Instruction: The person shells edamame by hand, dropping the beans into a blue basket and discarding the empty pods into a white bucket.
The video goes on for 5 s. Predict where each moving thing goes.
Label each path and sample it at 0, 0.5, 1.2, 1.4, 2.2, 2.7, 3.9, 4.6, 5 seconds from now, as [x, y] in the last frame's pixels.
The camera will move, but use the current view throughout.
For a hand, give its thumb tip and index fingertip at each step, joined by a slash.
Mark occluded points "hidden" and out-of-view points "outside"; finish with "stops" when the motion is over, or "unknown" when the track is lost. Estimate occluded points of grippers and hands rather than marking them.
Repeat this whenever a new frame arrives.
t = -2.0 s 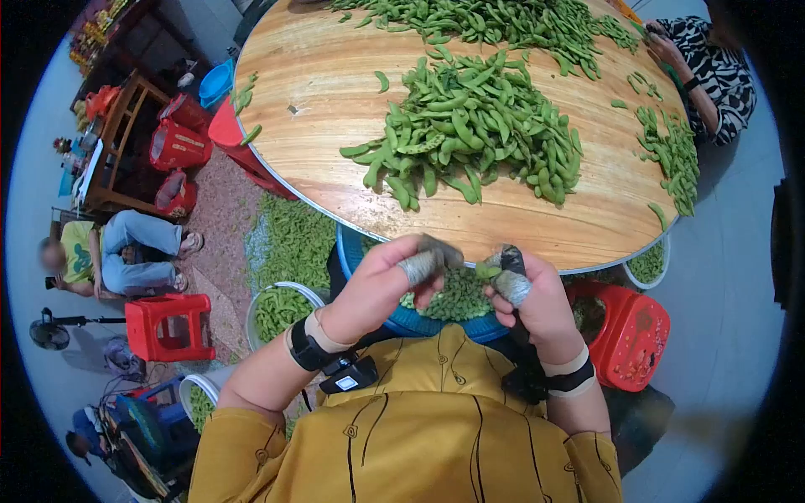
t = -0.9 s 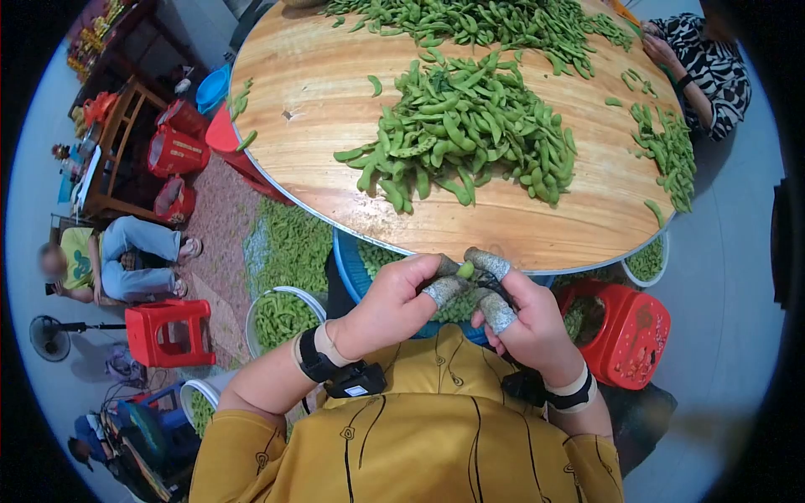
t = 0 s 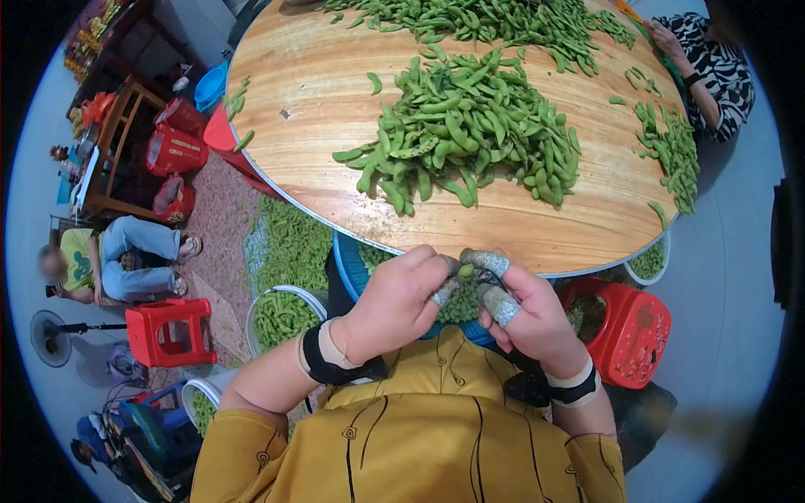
green edamame pod: [465, 270] [473, 294] hidden hidden hidden hidden hidden hidden hidden
green edamame pod: hidden hidden hidden hidden [478, 203] [487, 241] [479, 280] [476, 282] [464, 301]
left hand: [447, 285]/[453, 272] [448, 280]/[471, 291] [324, 333]/[324, 316] [388, 315]/[384, 295] [455, 232]/[473, 201] [467, 265]/[474, 259] [479, 288]/[472, 285] [459, 301]/[475, 308] [436, 319]/[452, 300]
right hand: [487, 300]/[466, 261] [482, 309]/[472, 284] [478, 199]/[484, 188] [488, 203]/[494, 191] [511, 225]/[507, 214] [506, 270]/[494, 242] [498, 300]/[480, 268] [486, 300]/[482, 276] [481, 303]/[488, 286]

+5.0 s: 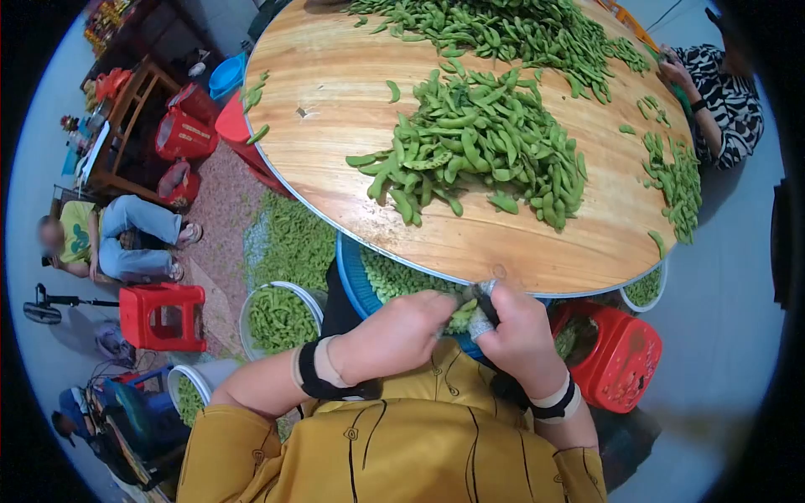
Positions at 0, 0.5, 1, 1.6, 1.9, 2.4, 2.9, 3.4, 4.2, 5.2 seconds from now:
green edamame pod: hidden hidden [483, 255] [478, 281] [473, 288] [474, 273] [475, 260] [478, 292] [495, 282] [493, 298]
left hand: [434, 328]/[451, 311] [336, 320]/[336, 300] [463, 272]/[476, 261] [458, 290]/[466, 290] [454, 294]/[465, 301] [442, 302]/[459, 275] [454, 280]/[471, 255] [452, 265]/[467, 268] [469, 299]/[483, 266] [446, 243]/[470, 255]
right hand: [479, 316]/[487, 301] [469, 224]/[473, 210] [506, 274]/[503, 244] [490, 306]/[474, 266] [484, 313]/[464, 279] [486, 310]/[465, 285] [479, 295]/[481, 264] [493, 308]/[483, 274] [509, 296]/[501, 268] [513, 310]/[497, 283]

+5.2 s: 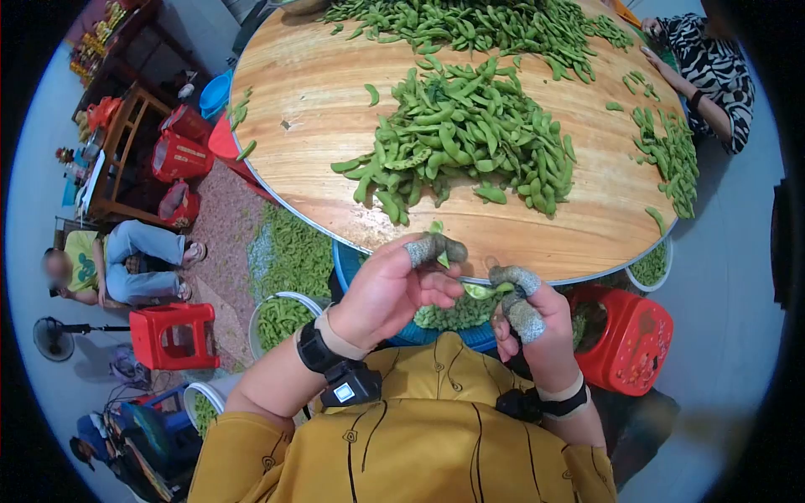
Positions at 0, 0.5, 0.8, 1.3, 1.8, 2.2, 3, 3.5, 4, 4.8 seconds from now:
green edamame pod: [484, 290] [479, 276] [471, 280] hidden hidden hidden hidden hidden hidden hidden
green edamame pod: [491, 194] [491, 194] [491, 194] [491, 194] [483, 228] [476, 257] [478, 289] hidden hidden hidden
green edamame pod: hidden hidden hidden hidden [486, 191] [486, 191] [486, 191] [486, 191] [488, 222] [489, 243]
left hand: [430, 239]/[457, 249] [463, 296]/[469, 301] [462, 308]/[456, 302] [327, 329]/[309, 323] [460, 272]/[473, 247] [463, 273]/[474, 274] [459, 282]/[475, 299] [346, 318]/[351, 300] [461, 256]/[469, 236] [462, 267]/[478, 256]
right hand: [506, 302]/[487, 275] [501, 296]/[492, 267] [482, 308]/[489, 290] [484, 271]/[488, 252] [493, 274]/[495, 256] [499, 295]/[489, 251] [491, 299]/[477, 271] [493, 220]/[500, 196] [496, 244]/[509, 217] [509, 291]/[491, 245]

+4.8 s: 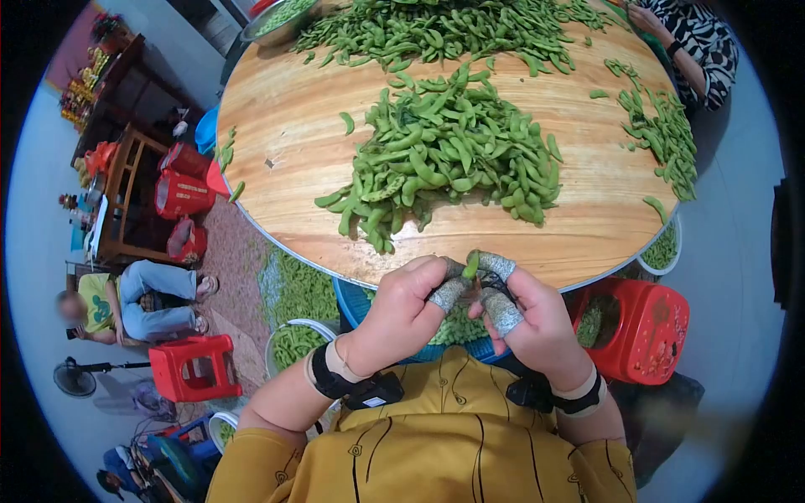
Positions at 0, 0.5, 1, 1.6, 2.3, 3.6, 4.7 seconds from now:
green edamame pod: [472, 264] [463, 299] [469, 308] [469, 315] hidden hidden hidden
green edamame pod: hidden hidden hidden hidden hidden [444, 287] [446, 309]
left hand: [446, 292]/[461, 279] [445, 302]/[460, 307] [447, 310]/[463, 321] [452, 313]/[460, 324] [321, 351]/[307, 341] [434, 303]/[438, 291] [433, 317]/[440, 328]
right hand: [494, 311]/[472, 267] [482, 320]/[462, 289] [476, 328]/[466, 308] [463, 331]/[473, 309] [448, 284]/[446, 263] [473, 319]/[450, 276] [462, 318]/[454, 312]

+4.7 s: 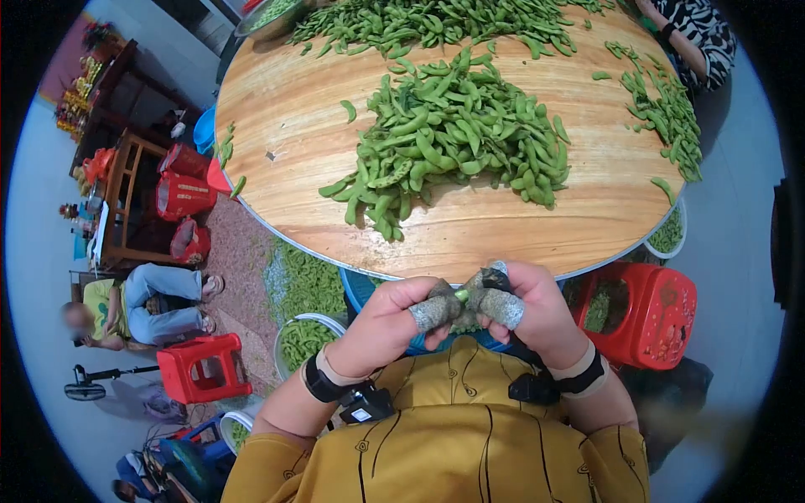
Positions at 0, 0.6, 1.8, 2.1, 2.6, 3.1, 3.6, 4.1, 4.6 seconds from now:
green edamame pod: [460, 296] [455, 347] hidden hidden hidden hidden hidden hidden hidden
green edamame pod: hidden hidden [443, 310] [451, 316] [452, 305] [461, 304] [461, 285] [441, 281] hidden
left hand: [447, 305]/[456, 316] [435, 352]/[440, 358] [429, 324]/[432, 325] [434, 323]/[444, 329] [441, 324]/[453, 321] [453, 310]/[460, 317] [464, 305]/[469, 306] [442, 299]/[451, 295] [346, 340]/[333, 331]
right hand: [477, 304]/[468, 299] [468, 341]/[465, 338] [447, 322]/[447, 303] [460, 330]/[457, 309] [459, 329]/[471, 305] [467, 321]/[470, 301] [472, 318]/[472, 294] [491, 320]/[489, 295] [532, 201]/[549, 192]

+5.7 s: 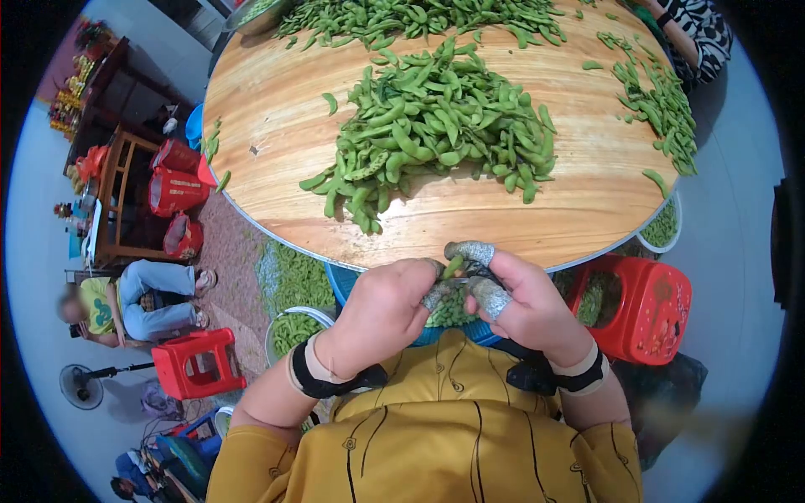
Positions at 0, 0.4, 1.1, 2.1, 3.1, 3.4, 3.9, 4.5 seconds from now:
green edamame pod: [453, 265] [445, 277] [448, 290] [445, 345] hidden hidden hidden hidden
green edamame pod: hidden hidden hidden hidden [524, 214] [487, 248] [479, 263] [463, 279]
left hand: [438, 288]/[439, 274] [432, 300]/[430, 290] [435, 307]/[442, 310] [437, 370]/[436, 363] [464, 275]/[488, 244] [473, 268]/[488, 248] [457, 283]/[475, 278] [445, 283]/[462, 292]
right hand: [483, 296]/[454, 258] [473, 301]/[442, 272] [467, 303]/[472, 281] [449, 365]/[441, 349] [540, 226]/[549, 218] [520, 254]/[506, 241] [506, 305]/[478, 246] [483, 294]/[455, 271]

